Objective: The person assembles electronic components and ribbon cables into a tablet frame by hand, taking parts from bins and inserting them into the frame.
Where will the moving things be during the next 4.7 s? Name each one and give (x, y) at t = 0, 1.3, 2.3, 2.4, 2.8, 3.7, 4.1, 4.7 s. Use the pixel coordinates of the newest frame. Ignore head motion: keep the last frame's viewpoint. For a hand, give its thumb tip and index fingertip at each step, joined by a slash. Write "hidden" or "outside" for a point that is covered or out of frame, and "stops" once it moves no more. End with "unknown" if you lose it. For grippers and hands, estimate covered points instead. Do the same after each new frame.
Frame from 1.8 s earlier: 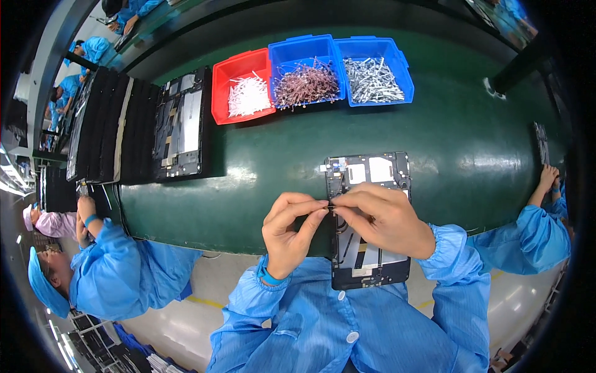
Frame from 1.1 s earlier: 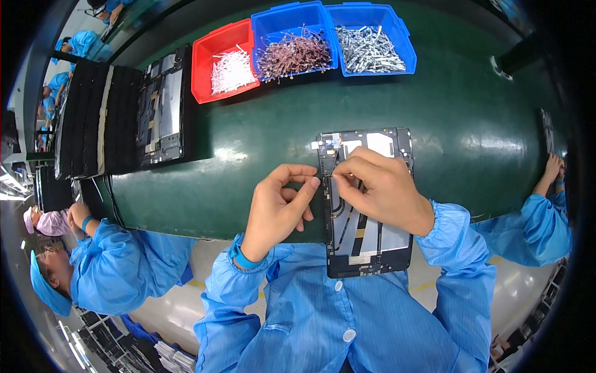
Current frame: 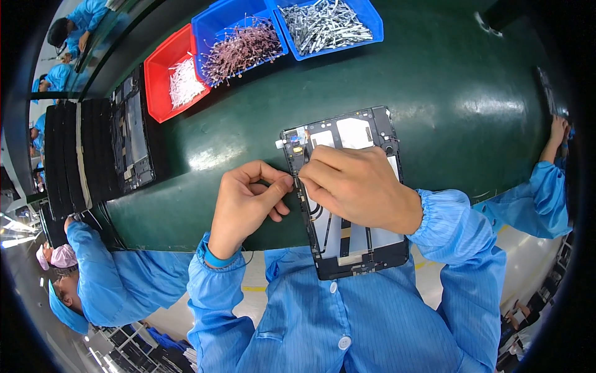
black tablet frame with ribbon cables: (350, 194) (350, 194) (350, 194) (350, 194) (350, 194) (350, 194) (350, 194) (345, 209)
small copper-pink flex strip: (297, 178) (307, 169) hidden hidden hidden hidden hidden hidden
thin silver-white button strip: hidden hidden hidden (334, 47) (314, 147) (312, 160) (378, 153) (383, 156)
left hand: (289, 180)/(287, 182) (299, 171)/(290, 169) (285, 143)/(287, 147) (282, 143)/(288, 147) (302, 153)/(313, 162) (299, 148)/(306, 154) (202, 116)/(197, 114) (333, 202)/(344, 189)
right hand: (313, 182)/(316, 177) (325, 160)/(327, 155) (352, 34)/(355, 28) (350, 57)/(350, 46) (331, 152)/(327, 137) (336, 167)/(332, 159) (387, 151)/(388, 151) (396, 153)/(396, 150)

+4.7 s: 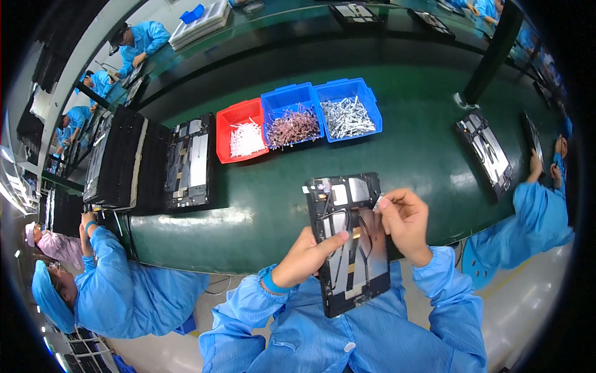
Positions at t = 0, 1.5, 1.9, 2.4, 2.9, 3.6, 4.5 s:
black tablet frame with ribbon cables: (351, 242) (305, 182) (306, 184) (307, 186) (306, 185) (316, 188) (315, 218)
thin silver-white button strip: (377, 203) (315, 224) (316, 225) (319, 227) (319, 226) (334, 225) hidden
left hand: (345, 231)/(351, 227) (310, 210)/(307, 205) (314, 213)/(309, 206) (315, 216)/(309, 205) (314, 215)/(309, 203) (324, 214)/(297, 182) (281, 211)/(294, 202)
right hand: (385, 201)/(386, 199) (318, 218)/(322, 217) (320, 223)/(326, 221) (324, 225)/(331, 225) (325, 216)/(325, 215) (335, 228)/(343, 208) (356, 194)/(342, 197)

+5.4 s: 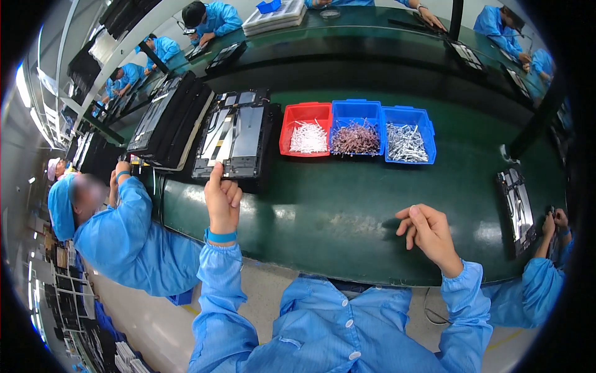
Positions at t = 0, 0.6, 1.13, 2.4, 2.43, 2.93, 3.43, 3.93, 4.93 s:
black tablet frame with ribbon cables: (233, 133) (250, 140) stops
black tablet frame with ribbon cables: (516, 209) (516, 209) (514, 215) (394, 246) (395, 247) (394, 248) (389, 256) stops
small copper-pink flex strip: hidden hidden hidden (348, 153) (349, 155) (380, 237) (369, 237) (365, 238) (362, 227)
left hand: (217, 163)/(222, 180) (218, 165)/(231, 188) (292, 207)/(290, 218) (341, 152)/(340, 147) (340, 152)/(339, 147) (374, 241)/(374, 234) (361, 241)/(364, 232) (353, 242)/(361, 233) (356, 228)/(352, 229)
right hand: (414, 207)/(399, 218) (478, 182)/(469, 190) (521, 193)/(523, 194) (418, 231)/(432, 213) (418, 231)/(433, 213) (418, 202)/(420, 192) (374, 257)/(375, 236) (373, 246)/(374, 240) (372, 235)/(373, 229)

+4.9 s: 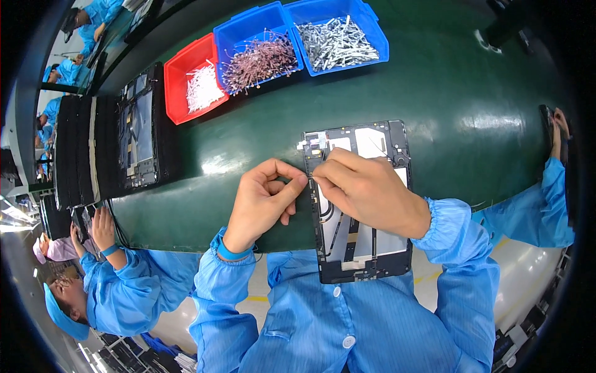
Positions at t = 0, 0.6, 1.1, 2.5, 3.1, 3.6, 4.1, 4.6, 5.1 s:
black tablet frame with ribbon cables: (359, 202) (359, 202) (359, 202) (359, 202) (359, 202) (359, 202) (362, 203) (338, 209) (273, 151)
thin silver-white button strip: hidden hidden hidden (331, 42) (311, 155) (329, 146) (381, 172) (395, 158) (289, 269)
left hand: (304, 180)/(300, 181) (303, 180)/(297, 181) (303, 183)/(299, 182) (304, 163)/(299, 165) (305, 160)/(306, 159) (240, 110)/(248, 114) (318, 220)/(307, 188) (328, 226)/(328, 200) (302, 199)/(283, 178)
right hand: (327, 185)/(325, 177) (326, 188)/(326, 180) (329, 187)/(327, 179) (341, 48)/(341, 37) (325, 157)/(322, 153) (332, 138)/(332, 133) (386, 170)/(388, 170) (407, 155)/(408, 153) (297, 271)/(305, 263)

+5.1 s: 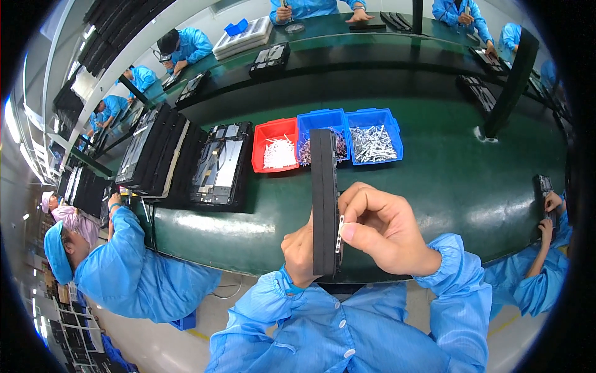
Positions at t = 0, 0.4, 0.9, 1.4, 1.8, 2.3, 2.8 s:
black tablet frame with ribbon cables: (325, 202) (323, 199) (327, 200) (330, 202) (333, 202) (337, 204) (338, 218)
thin silver-white button strip: (340, 233) (339, 231) (342, 234) (346, 235) (348, 236) (354, 237) hidden
left hand: (336, 235)/(330, 217) (336, 233)/(330, 215) (341, 237)/(332, 230) (340, 236)/(334, 234) (341, 234)/(337, 230) (344, 235)/(329, 200) (323, 245)/(322, 216)
right hand: (344, 234)/(347, 231) (343, 232)/(347, 230) (345, 234)/(351, 233) (350, 234)/(353, 233) (351, 224)/(352, 219) (354, 252)/(357, 221) (392, 209)/(381, 177)

